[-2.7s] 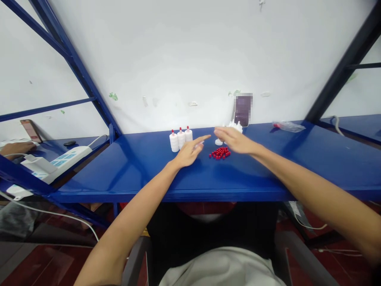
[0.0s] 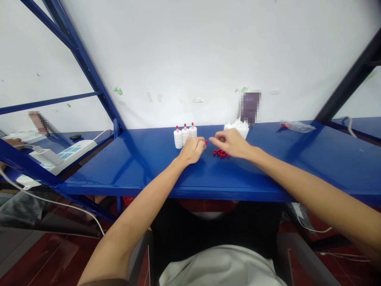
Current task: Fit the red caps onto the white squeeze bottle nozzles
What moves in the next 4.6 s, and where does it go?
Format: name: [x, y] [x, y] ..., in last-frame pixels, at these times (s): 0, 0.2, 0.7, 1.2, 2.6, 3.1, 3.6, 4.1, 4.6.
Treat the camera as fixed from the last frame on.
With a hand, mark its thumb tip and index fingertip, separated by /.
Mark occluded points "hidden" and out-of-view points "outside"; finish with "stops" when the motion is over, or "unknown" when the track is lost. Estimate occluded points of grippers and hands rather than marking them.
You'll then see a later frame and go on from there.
white nozzle lid: [202, 144] [202, 143] [203, 141] [204, 143] [213, 133] [224, 133] hidden hidden hidden
left hand: [202, 143]/[203, 151] [204, 144]/[205, 153] [201, 141]/[205, 144] [203, 141]/[205, 146] [203, 138]/[206, 144] [198, 142]/[199, 147] [203, 136]/[205, 143] [207, 138]/[204, 150] [203, 136]/[203, 146]
right hand: [209, 139]/[217, 145] [206, 148]/[207, 150] [216, 142]/[216, 142] [219, 144]/[215, 147] [217, 131]/[217, 135] [228, 130]/[230, 132] [209, 135]/[220, 146] [207, 145]/[213, 150] [220, 143]/[218, 144]

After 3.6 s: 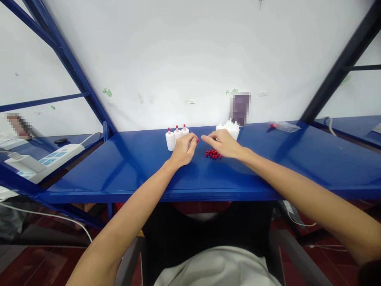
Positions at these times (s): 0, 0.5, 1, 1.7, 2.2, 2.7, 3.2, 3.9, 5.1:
white nozzle lid: hidden hidden [194, 143] [198, 144] [219, 131] hidden hidden hidden hidden
white nozzle lid: hidden hidden hidden hidden hidden [226, 161] [226, 161] [206, 141] hidden
left hand: [195, 138]/[197, 144] [199, 140]/[196, 151] [195, 138]/[196, 148] [199, 140]/[201, 142] [193, 142]/[192, 152] [201, 144]/[201, 149] [201, 146]/[201, 151] [205, 150]/[206, 135] [199, 144]/[203, 142]
right hand: [201, 137]/[211, 147] [199, 147]/[205, 152] [212, 144]/[210, 145] [202, 146]/[202, 147] [221, 129]/[222, 132] [218, 127]/[219, 132] [221, 134]/[220, 138] [205, 139]/[210, 144] [218, 122]/[224, 135]

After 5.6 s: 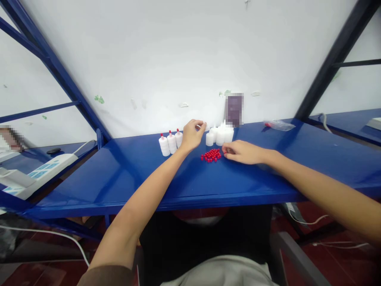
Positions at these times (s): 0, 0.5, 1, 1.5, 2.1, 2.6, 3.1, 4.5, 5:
stack of white nozzles with red tip: [179, 138] [179, 138] [179, 138] [182, 144] [179, 167] [182, 172] [180, 169] [182, 170] [189, 175]
small red cap: hidden hidden hidden hidden hidden hidden hidden [185, 165] [196, 169]
left hand: [205, 123]/[206, 126] [209, 128]/[207, 129] [163, 117]/[157, 131] [170, 140]/[170, 137] [186, 165]/[188, 164] [188, 170]/[186, 167] [191, 169]/[186, 167] [185, 170]/[185, 170] [197, 177]/[194, 175]
right hand: [226, 156]/[228, 157] [222, 157]/[225, 158] [207, 141]/[207, 141] [178, 140]/[178, 139] [176, 161]/[184, 162] [204, 155]/[207, 157] [207, 162]/[204, 164] [217, 141]/[214, 138] [197, 174]/[198, 170]

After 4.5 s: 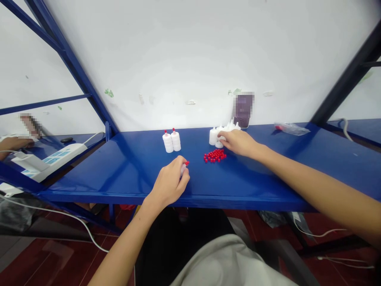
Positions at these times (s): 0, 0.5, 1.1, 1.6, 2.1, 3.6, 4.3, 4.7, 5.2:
stack of white nozzles with red tip: [183, 168] [190, 174] [189, 172] [189, 172] [190, 174] [186, 173] [188, 173] [190, 177] [189, 173]
small red cap: [187, 163] [198, 168] hidden hidden hidden hidden hidden hidden hidden
left hand: [186, 168]/[187, 168] [198, 177]/[195, 174] [196, 173]/[197, 167] [196, 174]/[198, 167] [200, 179]/[200, 164] [192, 170]/[188, 178] [195, 173]/[194, 174] [196, 179]/[191, 181] [193, 174]/[198, 166]
right hand: [222, 141]/[219, 138] [198, 173]/[200, 170] [216, 158]/[214, 160] [213, 164]/[209, 164] [201, 171]/[201, 172] [227, 137]/[228, 138] [201, 172]/[200, 167] [196, 177]/[200, 176] [205, 163]/[208, 166]

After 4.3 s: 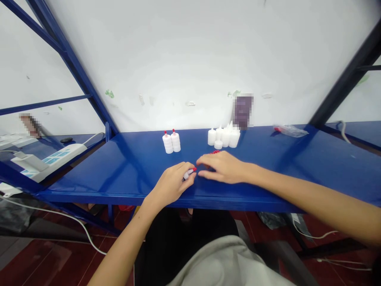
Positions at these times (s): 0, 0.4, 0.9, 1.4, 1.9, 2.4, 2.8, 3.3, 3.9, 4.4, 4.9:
white nozzle lid: [188, 174] [190, 178] [190, 173] [189, 173] [189, 173] [189, 174] [204, 151] [218, 136] hidden hidden hidden
small red cap: hidden hidden hidden hidden hidden hidden [187, 171] [184, 171] [194, 173] hidden hidden
left hand: [195, 174]/[194, 175] [196, 180]/[191, 182] [192, 174]/[197, 167] [194, 173]/[196, 172] [194, 174]/[196, 168] [197, 176]/[199, 162] [195, 172]/[194, 159] [190, 169]/[180, 182] [193, 180]/[196, 173] [200, 182]/[205, 163] [194, 177]/[202, 164]
right hand: [201, 172]/[199, 168] [195, 178]/[200, 177] [205, 163]/[208, 167] [209, 165]/[208, 166] [204, 167]/[202, 164] [198, 174]/[197, 173] [213, 147]/[211, 148] [223, 135]/[222, 133] [196, 183]/[192, 173] [196, 174]/[198, 179] [216, 142]/[226, 154]

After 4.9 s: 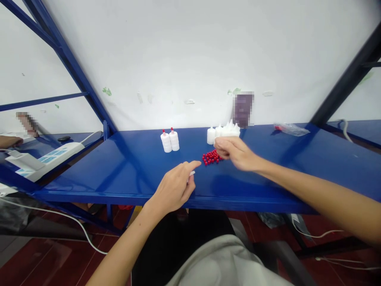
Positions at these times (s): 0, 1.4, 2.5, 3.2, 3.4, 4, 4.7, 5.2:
stack of white nozzles with red tip: [166, 142] [166, 142] [166, 142] [166, 142] [166, 142] [166, 142] [166, 143] [166, 158]
white nozzle lid: [191, 174] [204, 147] hidden hidden hidden hidden hidden hidden
small red cap: hidden [192, 166] [201, 167] hidden hidden hidden hidden hidden
left hand: [192, 177]/[201, 164] [198, 175]/[194, 154] [200, 176]/[201, 171] [205, 182]/[204, 172] [207, 183]/[201, 176] [207, 184]/[204, 172] [171, 133]/[169, 130] [170, 149]/[173, 151]
right hand: [215, 141]/[225, 153] [212, 144]/[212, 146] [204, 164]/[202, 161] [210, 164]/[217, 167] [219, 166]/[221, 167] [204, 176]/[209, 176] [221, 129]/[223, 132] [220, 128]/[222, 131]

